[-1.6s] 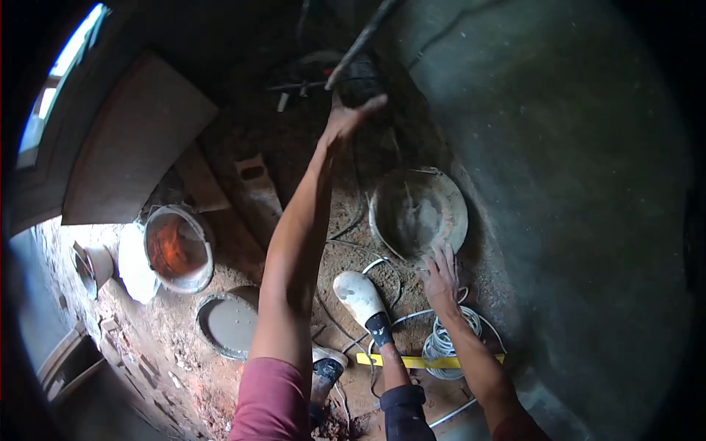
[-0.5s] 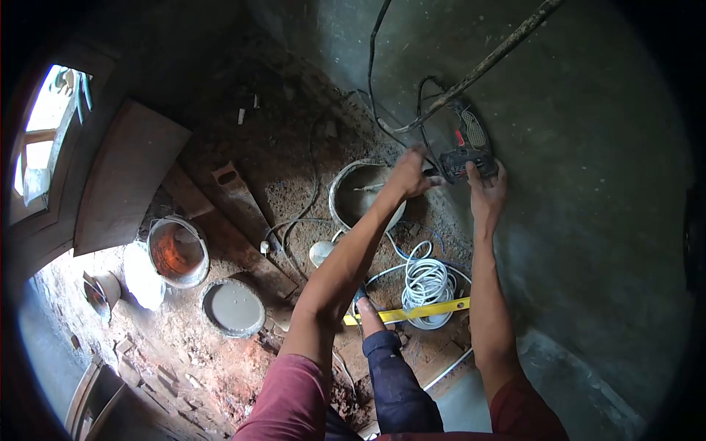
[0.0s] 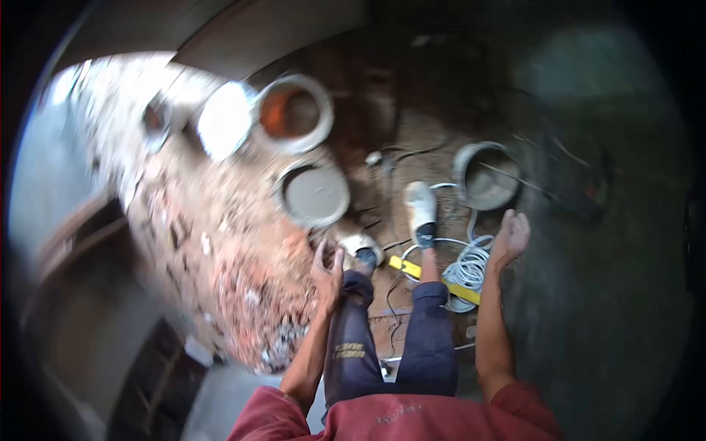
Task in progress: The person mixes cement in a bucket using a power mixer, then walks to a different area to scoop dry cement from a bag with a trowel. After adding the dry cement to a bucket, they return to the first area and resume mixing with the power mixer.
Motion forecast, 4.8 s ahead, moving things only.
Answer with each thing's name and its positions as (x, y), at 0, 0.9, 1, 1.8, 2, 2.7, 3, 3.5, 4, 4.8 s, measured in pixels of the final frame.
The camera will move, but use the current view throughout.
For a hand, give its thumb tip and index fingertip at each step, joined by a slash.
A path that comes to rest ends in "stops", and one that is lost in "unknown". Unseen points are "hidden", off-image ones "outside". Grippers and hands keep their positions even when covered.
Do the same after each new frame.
dark bucket of cement mix with wire handle: (314, 195) (311, 193) (300, 199) (120, 198) (113, 155) (66, 121) hidden hidden hidden hidden
left hand: (340, 250)/(328, 240) (313, 316)/(304, 309) (292, 337)/(294, 331) (121, 380)/(128, 372) (84, 314)/(88, 310) unknown
right hand: (508, 211)/(514, 211) (315, 208)/(317, 206) (298, 215)/(299, 213) (79, 222)/(87, 224) (75, 162)/(82, 172) unknown

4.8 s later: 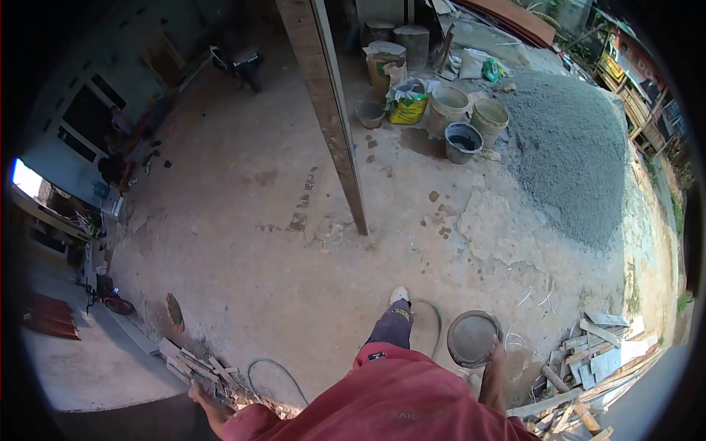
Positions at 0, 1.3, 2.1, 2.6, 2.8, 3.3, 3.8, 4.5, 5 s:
dark bucket of cement mix with wire handle: (473, 338) (424, 138) (419, 130) stops
trowel with wooden handle: hidden (415, 110) (415, 110) (416, 110) (414, 115) (415, 116) (411, 112) (417, 103) (423, 92)
left hand: (191, 372)/(196, 375) (369, 110)/(361, 116) (403, 121)/(391, 118) (411, 92)/(413, 93) (406, 97)/(408, 98) (396, 94)/(395, 94) (396, 92)/(394, 92) (398, 90)/(396, 89) (401, 115)/(398, 117)
right hand: (495, 334)/(493, 341) (425, 131)/(427, 133) (411, 124)/(416, 126) (415, 93)/(416, 94) (415, 103)/(416, 105) (416, 105)/(417, 105) (413, 101)/(414, 101) (423, 93)/(425, 94) (432, 86)/(433, 86)

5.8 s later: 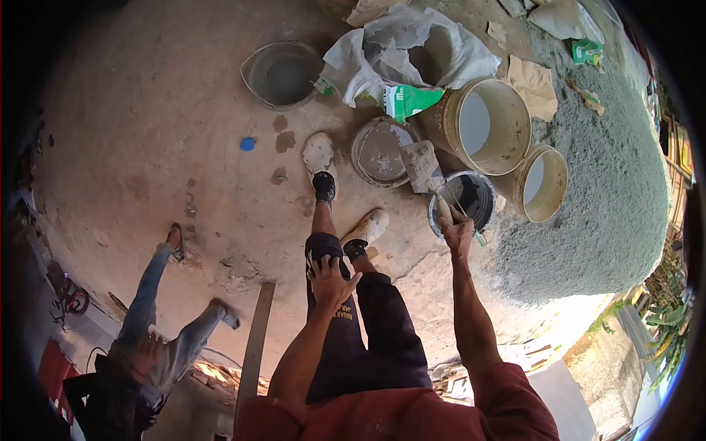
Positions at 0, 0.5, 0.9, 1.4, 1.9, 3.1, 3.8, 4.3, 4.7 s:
trowel with wooden handle: (426, 173) (399, 167) (401, 168) (409, 164) (445, 78) (422, 61) (447, 154) (416, 164) (462, 103)
left hand: (358, 272)/(335, 256) (358, 271)/(335, 257) (358, 268)/(333, 253) (365, 242)/(337, 224) (345, 198)/(326, 177) (339, 219)/(319, 201) (348, 188)/(335, 171) (442, 59)/(441, 57) (391, 84)/(397, 36)
right hand: (440, 216)/(444, 202) (409, 197)/(415, 188) (411, 193)/(418, 184) (420, 193)/(421, 185) (464, 97)/(469, 91) (442, 80)/(444, 77) (475, 203)/(476, 188) (419, 194)/(426, 178) (476, 138)/(488, 127)

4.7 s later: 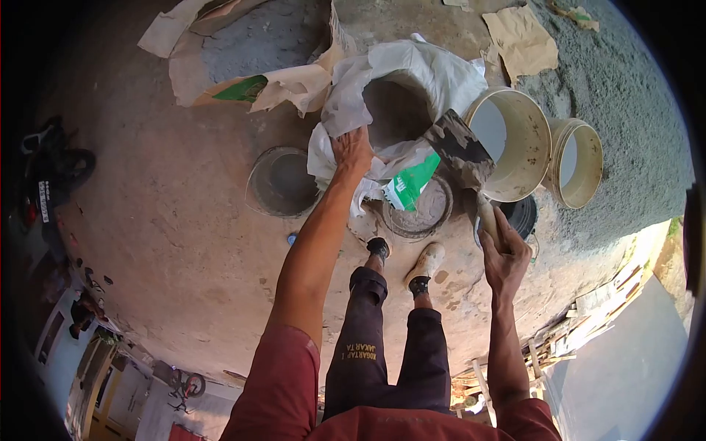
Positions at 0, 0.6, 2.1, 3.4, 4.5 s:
trowel with wooden handle: (463, 155) (381, 118) (456, 220) (383, 119) (479, 211)
white and green plastic cement sack: (395, 116) (389, 117) (384, 123) (380, 118) (387, 123)
left hand: (385, 155)/(359, 102) (358, 158)/(331, 106) (371, 173)/(334, 124) (377, 182)/(334, 129) (429, 326)/(407, 318)
right hand: (486, 231)/(497, 206) (391, 129)/(397, 118) (480, 271)/(485, 252) (385, 125)/(393, 125) (512, 267)/(510, 249)

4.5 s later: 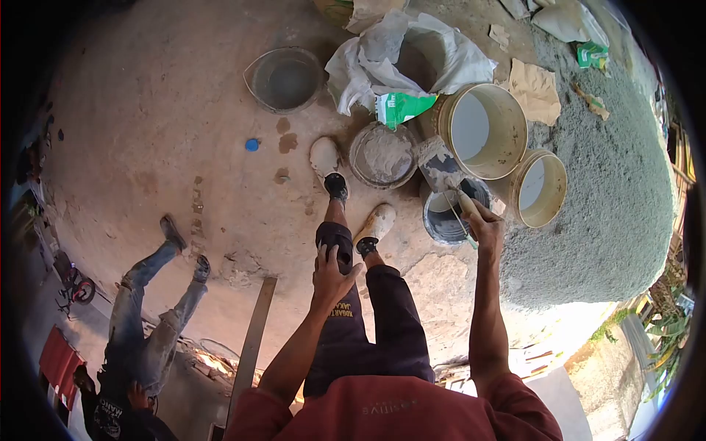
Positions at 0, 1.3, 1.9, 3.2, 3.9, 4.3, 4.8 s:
dark bucket of cement mix with wire handle: (384, 154) (380, 150) (375, 178) (295, 365) (245, 399) (236, 415) (223, 400)
trowel with wooden handle: (443, 171) (436, 90) hidden hidden hidden hidden hidden
left hand: (356, 259)/(335, 245) (351, 224)/(329, 217) (308, 326)/(306, 321) outside outside outside outside
right hand: (468, 210)/(469, 196) (363, 156)/(378, 150) (384, 191)/(387, 183) (299, 370)/(285, 357) (234, 401)/(236, 397) (226, 416)/(226, 415) (223, 399)/(215, 398)

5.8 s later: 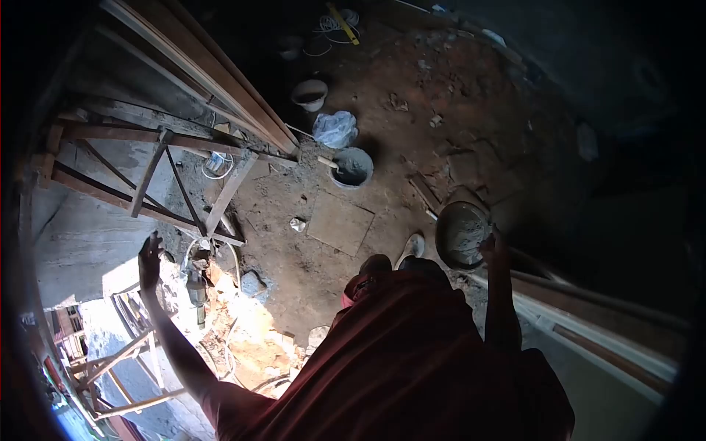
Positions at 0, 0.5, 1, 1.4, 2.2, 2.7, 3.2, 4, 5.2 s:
electric power mixer with paddle: hidden hidden hidden hidden hidden hidden (258, 28) (256, 31) (279, 22)
dark bucket of cement mix with wire handle: (463, 234) (456, 125) (394, 32) (351, 28) (344, 77) (338, 70) stops
left hand: (151, 233)/(156, 231) (326, 316)/(324, 322) (302, 91)/(295, 102) (349, 72)/(348, 86) (374, 53)/(359, 66) (368, 51)/(355, 64) (345, 43)/(333, 58) outside outside
right hand: (493, 224)/(494, 236) (470, 114)/(469, 114) (401, 20)/(410, 22) (354, 22)/(364, 20) (348, 73)/(352, 73) (344, 63)/(345, 60) (335, 41)/(336, 39) (257, 30)/(254, 29) (283, 20)/(279, 23)

